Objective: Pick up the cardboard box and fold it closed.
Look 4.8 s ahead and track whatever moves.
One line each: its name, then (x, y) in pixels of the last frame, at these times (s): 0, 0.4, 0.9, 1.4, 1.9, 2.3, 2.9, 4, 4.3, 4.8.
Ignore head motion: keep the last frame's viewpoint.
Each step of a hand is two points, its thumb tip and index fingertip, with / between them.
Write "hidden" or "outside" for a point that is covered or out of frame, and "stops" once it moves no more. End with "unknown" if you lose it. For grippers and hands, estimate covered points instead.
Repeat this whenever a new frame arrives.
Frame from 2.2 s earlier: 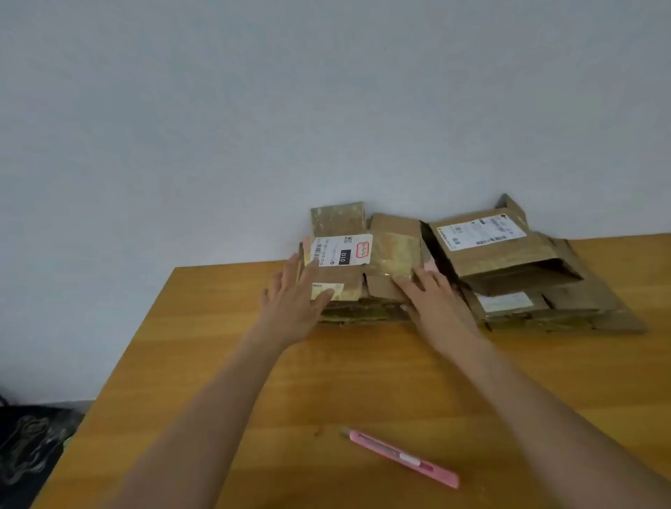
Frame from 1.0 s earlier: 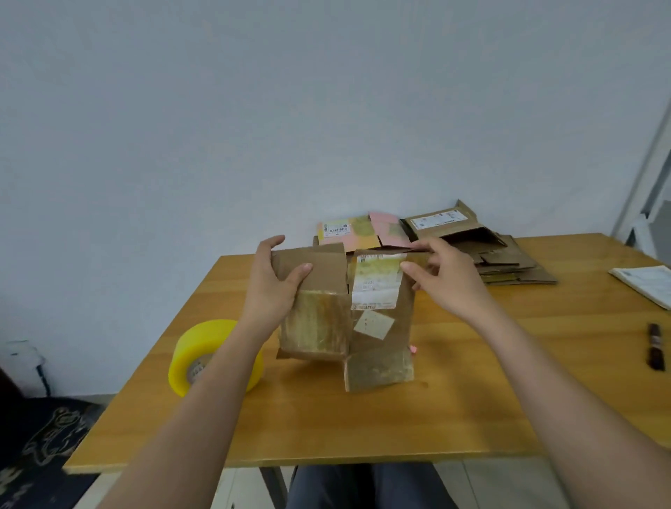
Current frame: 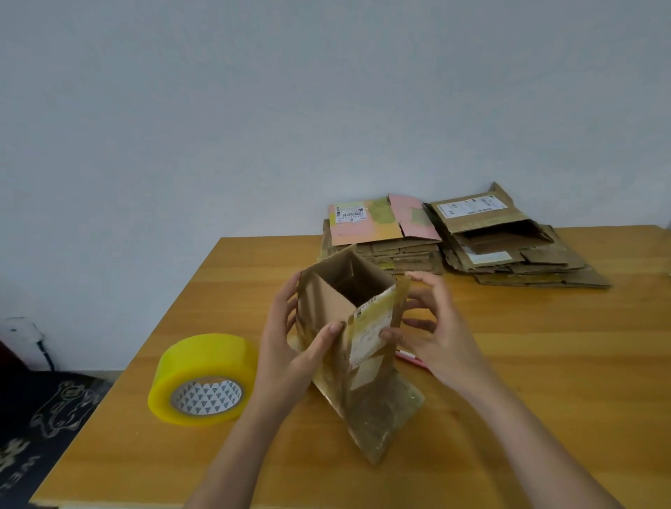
small brown cardboard box: (354, 338) (349, 351) (350, 360) (354, 365) (355, 364) (348, 364) (347, 371) (355, 355) stops
pink utility knife: (412, 359) (412, 359) (412, 359) (412, 359) (412, 359) (412, 359) (418, 356) (455, 368) stops
left hand: (340, 324)/(302, 271) (293, 342)/(322, 324) (323, 349)/(296, 315) (312, 340)/(315, 317) (327, 335)/(309, 300) (317, 335)/(310, 307) (301, 345)/(302, 313) (338, 322)/(332, 298) (296, 320)/(295, 297) (194, 398)/(185, 393)
right hand: (380, 332)/(404, 276) (391, 327)/(389, 319) (376, 328)/(388, 302) (371, 334)/(393, 273) (373, 334)/(367, 304) (366, 339)/(361, 312) (407, 358)/(406, 349) (377, 325)/(378, 307) (376, 324)/(379, 302) (235, 392)/(248, 339)

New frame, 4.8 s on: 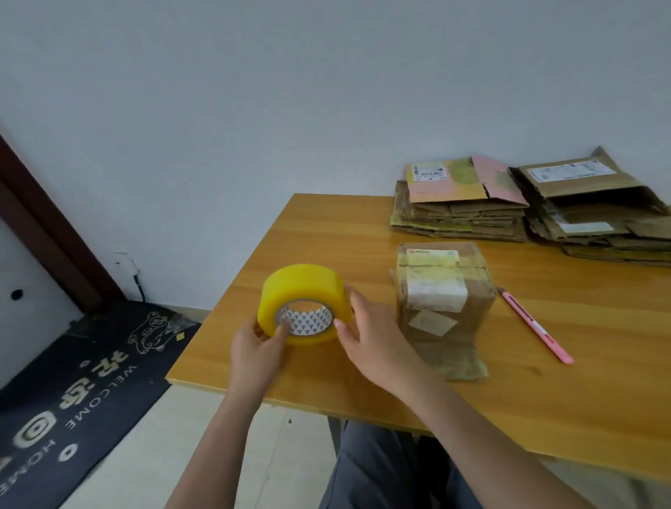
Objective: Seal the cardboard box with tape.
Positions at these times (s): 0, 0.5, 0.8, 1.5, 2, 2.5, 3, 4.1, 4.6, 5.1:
yellow tape roll: (304, 304) (291, 268) (302, 248) (311, 201) (312, 164) (396, 146) (376, 203) (358, 234) stops
left hand: (289, 319)/(280, 315) (269, 281)/(265, 265) (277, 254)/(271, 238) (317, 226)/(318, 216) (335, 191)/(354, 187) (419, 178)/(439, 177) (375, 221)/(377, 220) (365, 253)/(364, 251) (369, 253)/(358, 246) (383, 256)/(377, 258)
right hand: (330, 316)/(340, 274) (315, 287)/(330, 253) (324, 269)/(339, 238) (345, 217)/(366, 178) (405, 229)/(400, 252) (451, 233)/(445, 247) (526, 243)/(517, 254) (481, 265)/(479, 280) (477, 260)/(468, 246) (436, 279)/(448, 251)

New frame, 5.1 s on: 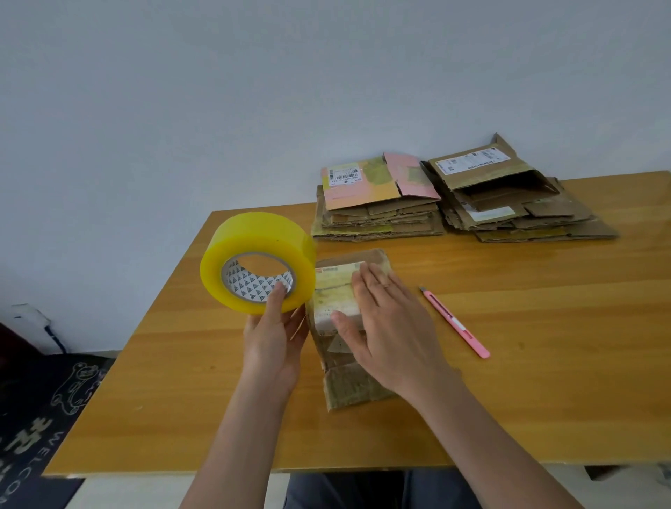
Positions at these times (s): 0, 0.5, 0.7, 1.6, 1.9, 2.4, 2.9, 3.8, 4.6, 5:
small brown cardboard box: (348, 320) (347, 321) (346, 317) (357, 309) (362, 302) (363, 300) (363, 295) (359, 288) (361, 293) (361, 293)
yellow tape roll: (258, 263) (252, 278) (253, 277) (257, 324) (273, 336) (268, 355) (275, 361) (278, 363) (275, 367) (273, 363)
pink utility knife: (456, 322) (456, 322) (456, 322) (456, 322) (456, 322) (456, 322) (456, 322) (456, 322) (446, 307) (408, 228)
left hand: (287, 282)/(286, 282) (268, 302)/(264, 301) (265, 301)/(262, 298) (246, 345)/(222, 315) (269, 351)/(241, 310) (298, 328)/(296, 298) (319, 325)/(316, 307) (325, 322)/(334, 310) (307, 317)/(318, 309) (303, 312)/(311, 306)
right hand: (335, 305)/(355, 265) (315, 317)/(353, 263) (299, 335)/(343, 273) (323, 319)/(349, 273) (341, 311)/(351, 260) (343, 310)/(351, 257) (353, 301)/(348, 257) (328, 282)/(351, 273) (459, 313)/(467, 318) (407, 271)/(388, 256)

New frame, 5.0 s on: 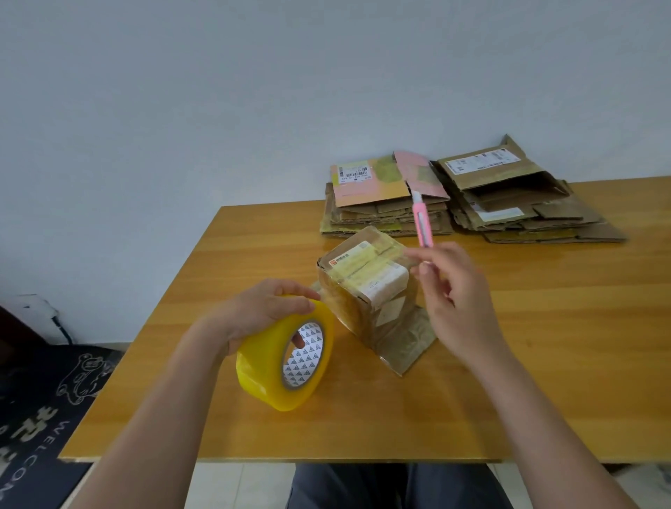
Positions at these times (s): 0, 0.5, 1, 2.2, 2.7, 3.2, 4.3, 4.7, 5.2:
small brown cardboard box: (371, 288) (364, 281) (365, 281) (357, 283) (362, 286) stops
yellow tape roll: (285, 354) (285, 357) (286, 357) (277, 357) (287, 359) (276, 361) (218, 339) (195, 349) (178, 343)
pink utility knife: (423, 224) (367, 295) (366, 306) (369, 299) (462, 325) (467, 328) stops
left hand: (315, 305)/(323, 299) (309, 307)/(318, 298) (305, 306)/(316, 298) (279, 308)/(290, 298) (324, 314)/(328, 299) (299, 318)/(305, 301) (202, 351)/(160, 304) (181, 331)/(190, 287) (247, 281)/(250, 262)
right hand: (420, 266)/(401, 252) (341, 283)/(330, 274) (342, 303)/(336, 301) (339, 290)/(337, 292) (469, 336)/(459, 305) (393, 286)/(382, 270) (253, 301)/(253, 317) (250, 325)/(265, 326) (311, 268)/(308, 261)

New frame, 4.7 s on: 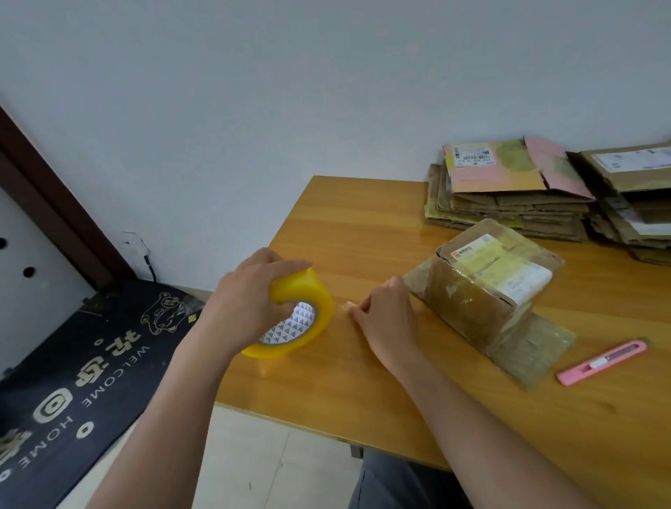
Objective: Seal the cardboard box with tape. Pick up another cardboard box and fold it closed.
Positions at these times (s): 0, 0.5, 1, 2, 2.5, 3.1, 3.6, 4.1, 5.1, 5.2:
small brown cardboard box: (493, 289) (493, 289) (487, 300) (497, 300) (488, 294) (506, 290) (516, 260) (488, 267) (447, 224) (439, 220)
left hand: (298, 298)/(311, 255) (383, 261)/(389, 241) (434, 260)/(426, 268) (453, 253)/(456, 286) (453, 259)/(454, 287) (461, 248)/(464, 273) (455, 242)/(464, 235) (434, 255)/(425, 273) (413, 269)/(402, 241) (406, 267)/(396, 242)
right hand: (351, 303)/(365, 307) (456, 259)/(455, 250) (528, 260)/(532, 254) (517, 231)/(539, 281) (515, 255)/(513, 252) (523, 251)/(534, 277) (542, 267)/(542, 276) (538, 258)/(513, 265) (454, 245)/(438, 245) (446, 235)/(434, 239)

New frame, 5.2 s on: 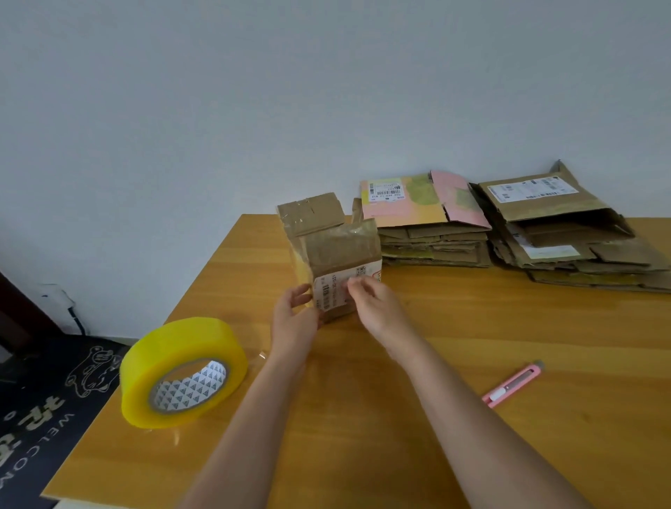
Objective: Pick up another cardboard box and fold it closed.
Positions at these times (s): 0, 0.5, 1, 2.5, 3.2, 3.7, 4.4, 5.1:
small brown cardboard box: (335, 264) (290, 241) (291, 226) stops
pink cardboard box: (423, 200) (423, 200) (423, 193) (411, 286) (389, 340) (382, 335) (382, 328) (363, 353)
left hand: (316, 311)/(308, 286) (307, 294)/(300, 267) (335, 277)/(326, 249) (337, 251)/(350, 231) (334, 274)/(351, 281) (317, 247)/(354, 266) (330, 298)/(339, 265) (317, 308)/(333, 317)
right hand: (349, 277)/(343, 279) (378, 271)/(377, 240) (411, 245)/(421, 205) (479, 267)/(512, 231) (463, 310)/(448, 298) (474, 317)/(453, 324) (448, 283)/(432, 298) (407, 315)/(385, 322)

